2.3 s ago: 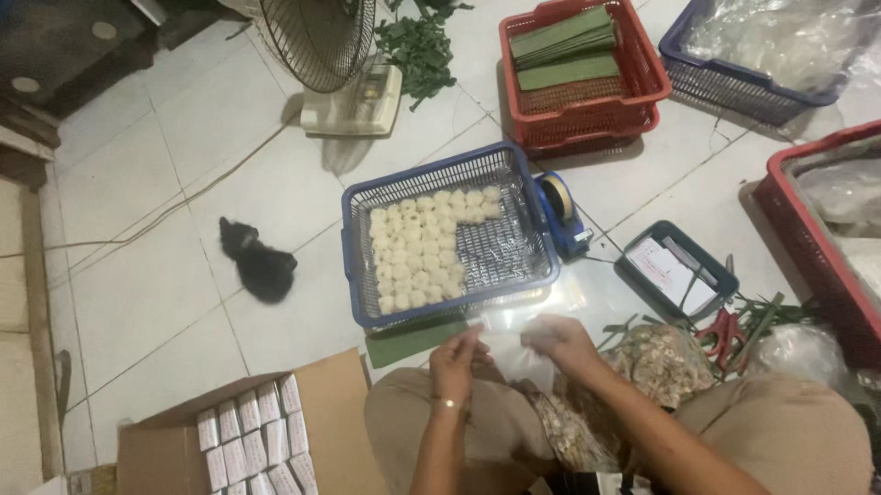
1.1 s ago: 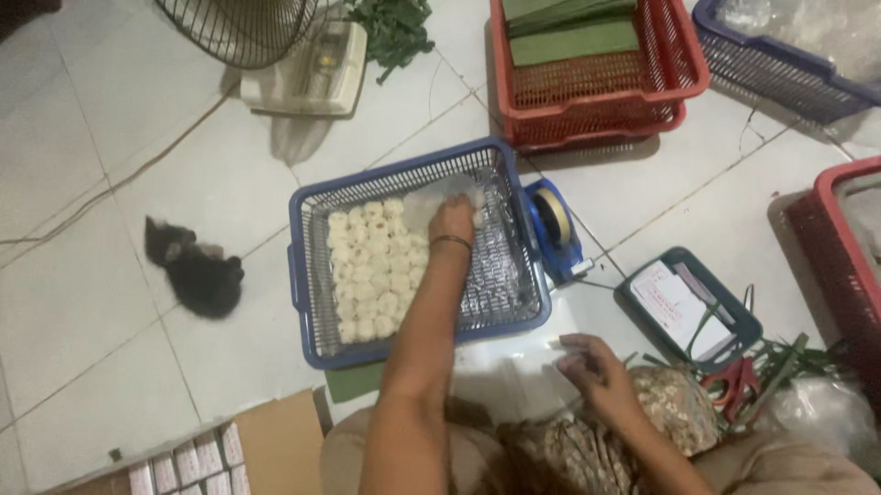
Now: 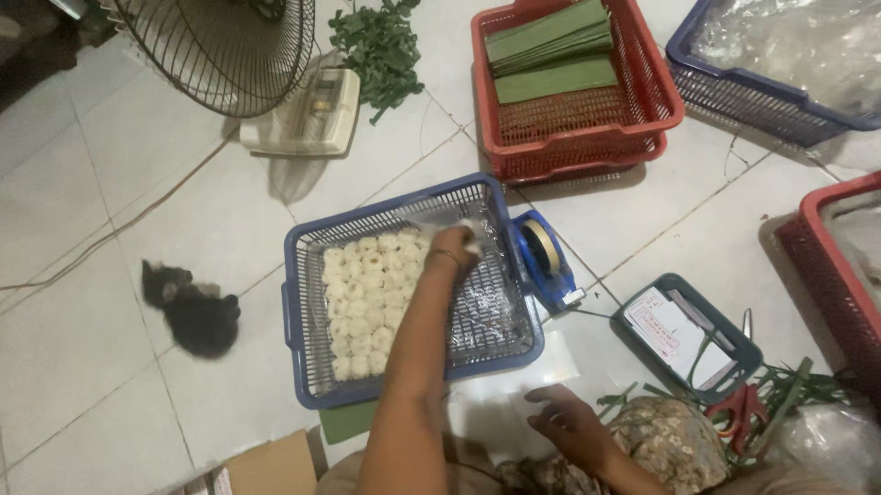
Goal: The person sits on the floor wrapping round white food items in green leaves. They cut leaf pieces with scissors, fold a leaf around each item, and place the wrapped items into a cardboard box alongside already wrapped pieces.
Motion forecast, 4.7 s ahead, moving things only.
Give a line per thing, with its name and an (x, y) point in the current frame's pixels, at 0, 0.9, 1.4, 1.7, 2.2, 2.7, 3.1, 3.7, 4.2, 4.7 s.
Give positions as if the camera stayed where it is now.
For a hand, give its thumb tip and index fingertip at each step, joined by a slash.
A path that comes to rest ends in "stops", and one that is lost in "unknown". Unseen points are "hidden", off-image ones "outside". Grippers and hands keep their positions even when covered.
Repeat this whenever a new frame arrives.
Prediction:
translucent plastic wrapping sheet: (447, 227) outside outside outside outside outside outside outside outside outside
round white food ball: (472, 246) (519, 404) outside outside outside outside (447, 494) outside outside outside
green banana leaf strip: (352, 419) (352, 419) (352, 419) (352, 419) (352, 419) (352, 419) (352, 419) (352, 419) (352, 419) (370, 429)
left hand: (482, 254)/(474, 237) outside outside outside outside outside outside outside outside outside
right hand: (533, 420)/(531, 399) outside outside outside outside outside outside outside outside outside

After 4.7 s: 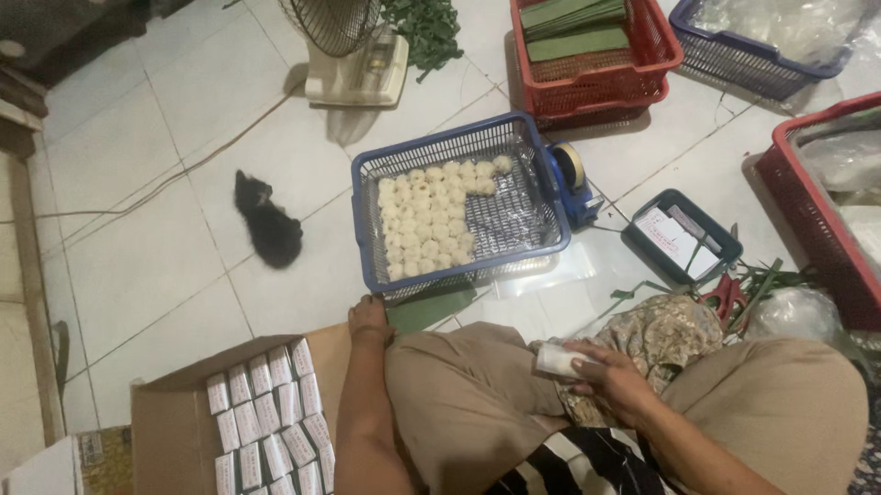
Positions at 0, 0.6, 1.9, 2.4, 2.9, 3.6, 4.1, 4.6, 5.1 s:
translucent plastic wrapping sheet: (559, 360) (558, 353) (628, 311) stops
round white food ball: (559, 360) (558, 353) (632, 314) stops
green banana leaf strip: (431, 307) (438, 300) (540, 326) (552, 282) (538, 290) (528, 279) (532, 282) (537, 284) (561, 312)
red-handled scissors: (725, 293) (725, 293) (725, 293) (735, 283) (750, 308) (632, 394) (639, 397) (646, 401) (660, 404)
left hand: (396, 330)/(378, 299) (405, 304)/(403, 306) (606, 340)/(596, 294) (670, 355)/(655, 294) (630, 357)/(593, 295) (639, 366)/(603, 300) (644, 365)/(607, 299) (643, 371)/(612, 305) (667, 406)/(636, 335)
right hand: (577, 365)/(564, 348) (576, 355)/(563, 340) (713, 288)/(714, 269) (787, 276)/(805, 293) (809, 355)/(798, 340) (719, 478)/(686, 432) (729, 483)/(692, 429) (719, 478)/(708, 456) (726, 478)/(694, 440)

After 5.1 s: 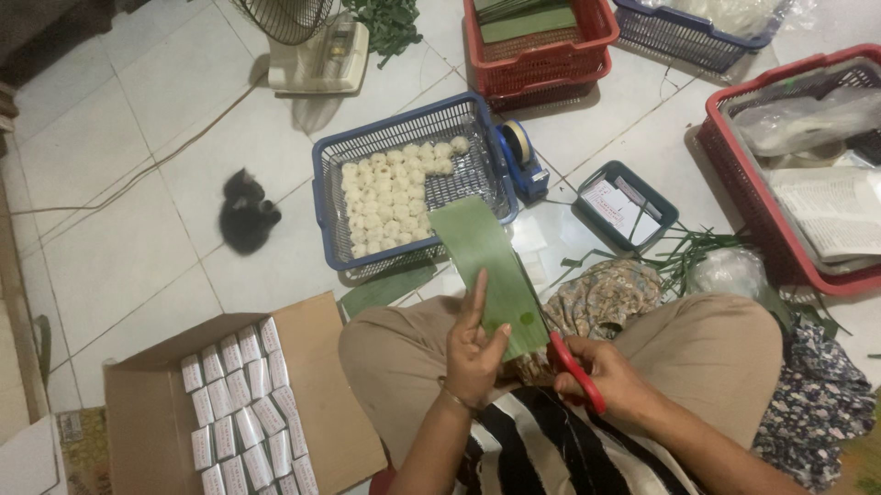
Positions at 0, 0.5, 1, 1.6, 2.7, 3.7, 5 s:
translucent plastic wrapping sheet: (533, 269) hidden hidden hidden hidden (506, 256) hidden
green banana leaf strip: (490, 278) (502, 293) (507, 309) (505, 310) (521, 320) (461, 283) (484, 291)
red-handled scissors: (560, 349) (562, 344) (561, 343) (562, 340) (565, 335) (616, 256) (616, 256)
left hand: (506, 330)/(479, 273) (514, 351)/(495, 296) (519, 370)/(519, 332) (513, 371)/(499, 314) (525, 379)/(514, 321) (436, 308)/(432, 295) (439, 272)/(470, 249)
right hand: (552, 386)/(546, 363) (550, 376)/(548, 358) (547, 373)/(547, 353) (555, 377)/(549, 340) (551, 361)/(549, 344) (508, 254)/(506, 252) (485, 286)/(479, 274)

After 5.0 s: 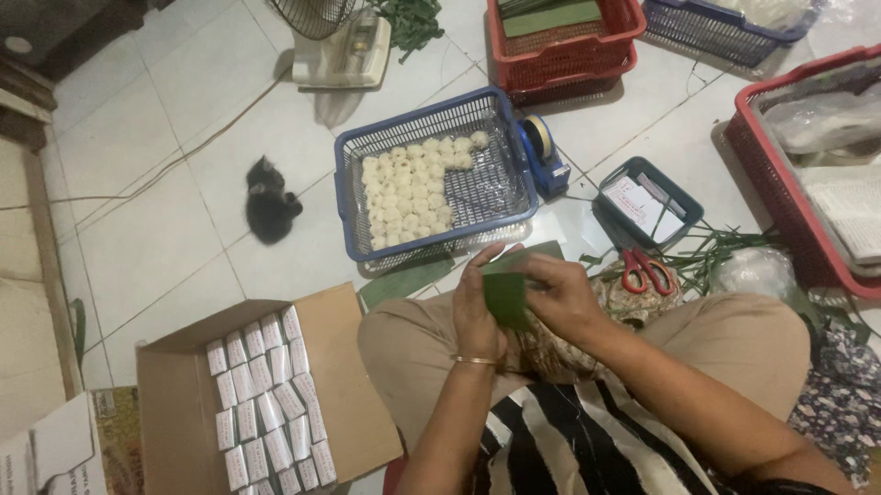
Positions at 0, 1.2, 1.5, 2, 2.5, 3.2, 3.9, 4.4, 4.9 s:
green banana leaf strip: (511, 292) (511, 247) (515, 267) (511, 203) (508, 210) (499, 248) (509, 276) (519, 245) (523, 250)
clear plastic film sheet: hidden hidden (490, 236) (480, 222) (475, 229) (491, 242) (510, 272) (521, 241) (525, 245)
left hand: (468, 272)/(497, 250) (513, 254)/(486, 224) (508, 265)/(498, 262) (473, 208)/(463, 214) (446, 223)/(446, 223) (480, 250)/(476, 246) (518, 270)/(506, 255) (524, 236)/(514, 217) (529, 240)/(519, 223)
right hand: (512, 287)/(505, 274) (525, 263)/(527, 229) (512, 274)/(520, 256) (506, 200)/(515, 196) (498, 208)/(512, 192) (511, 252)/(519, 237) (544, 253)/(543, 253) (626, 176)/(637, 165) (633, 176)/(645, 171)

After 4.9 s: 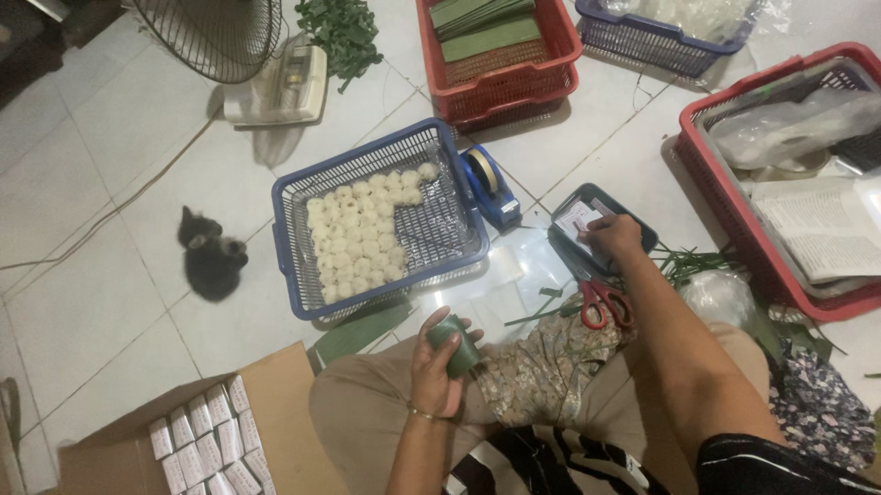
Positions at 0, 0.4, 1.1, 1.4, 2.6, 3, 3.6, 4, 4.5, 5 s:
green banana leaf strip: (453, 345) (451, 363) (419, 372) (387, 417) (429, 358) (449, 321) (437, 310) (427, 333) (447, 425) (386, 467)
clear plastic film sheet: (453, 344) (451, 362) (417, 373) (386, 420) (426, 358) (447, 321) (435, 310) (424, 335) (443, 430) (378, 473)
small white label with red print: (584, 220) (579, 226) (488, 338) (417, 394) (426, 343) (451, 301) (437, 295) (423, 337) (403, 394) (381, 460)
left hand: (457, 336)/(449, 311) (454, 353)/(444, 326) (425, 367)/(408, 335) (391, 418)/(372, 372) (423, 343)/(423, 327) (440, 318)/(436, 311) (431, 318)/(425, 311) (433, 358)/(432, 350) (450, 438)/(447, 423) outside/(370, 463)
right hand: (573, 234)/(586, 225) (572, 243)/(588, 234) (494, 329)/(488, 327) (429, 388)/(429, 371) (445, 356)/(430, 324) (494, 195)/(495, 192) (499, 212)/(501, 210) (485, 285)/(483, 292) (468, 407)/(454, 373) (395, 477)/(377, 427)

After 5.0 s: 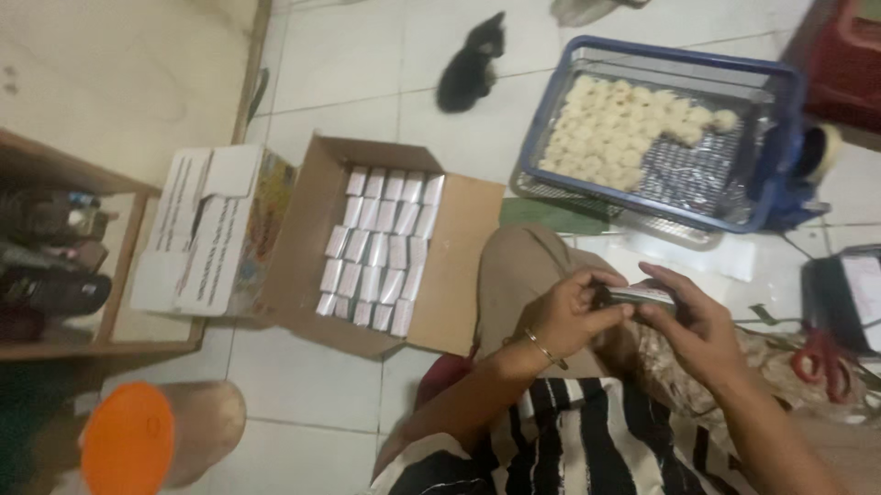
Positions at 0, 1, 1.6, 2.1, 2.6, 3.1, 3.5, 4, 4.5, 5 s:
small white label with red print: (639, 290) (369, 299) hidden hidden hidden hidden hidden hidden hidden hidden
translucent plastic wrapping sheet: hidden hidden hidden hidden (773, 294) (762, 272) (740, 268) (721, 242) (674, 26) (795, 36)
left hand: (624, 311)/(618, 288) (390, 296)/(374, 303) (394, 308)/(383, 290) (560, 214)/(562, 197) (751, 302)/(757, 290) (753, 263)/(748, 263) (751, 264)/(739, 256) (729, 253)/(717, 240) (695, 34)/(690, 20) (830, 34)/(821, 42)
right hand: (643, 310)/(643, 267) (693, 276)/(706, 251) (701, 284)/(711, 259) (780, 312)/(791, 322) (815, 290)/(852, 266) (811, 286)/(829, 268) (770, 290)/(775, 259) (760, 294)/(765, 271) (762, 283)/(768, 255) (770, 250)/(771, 227)

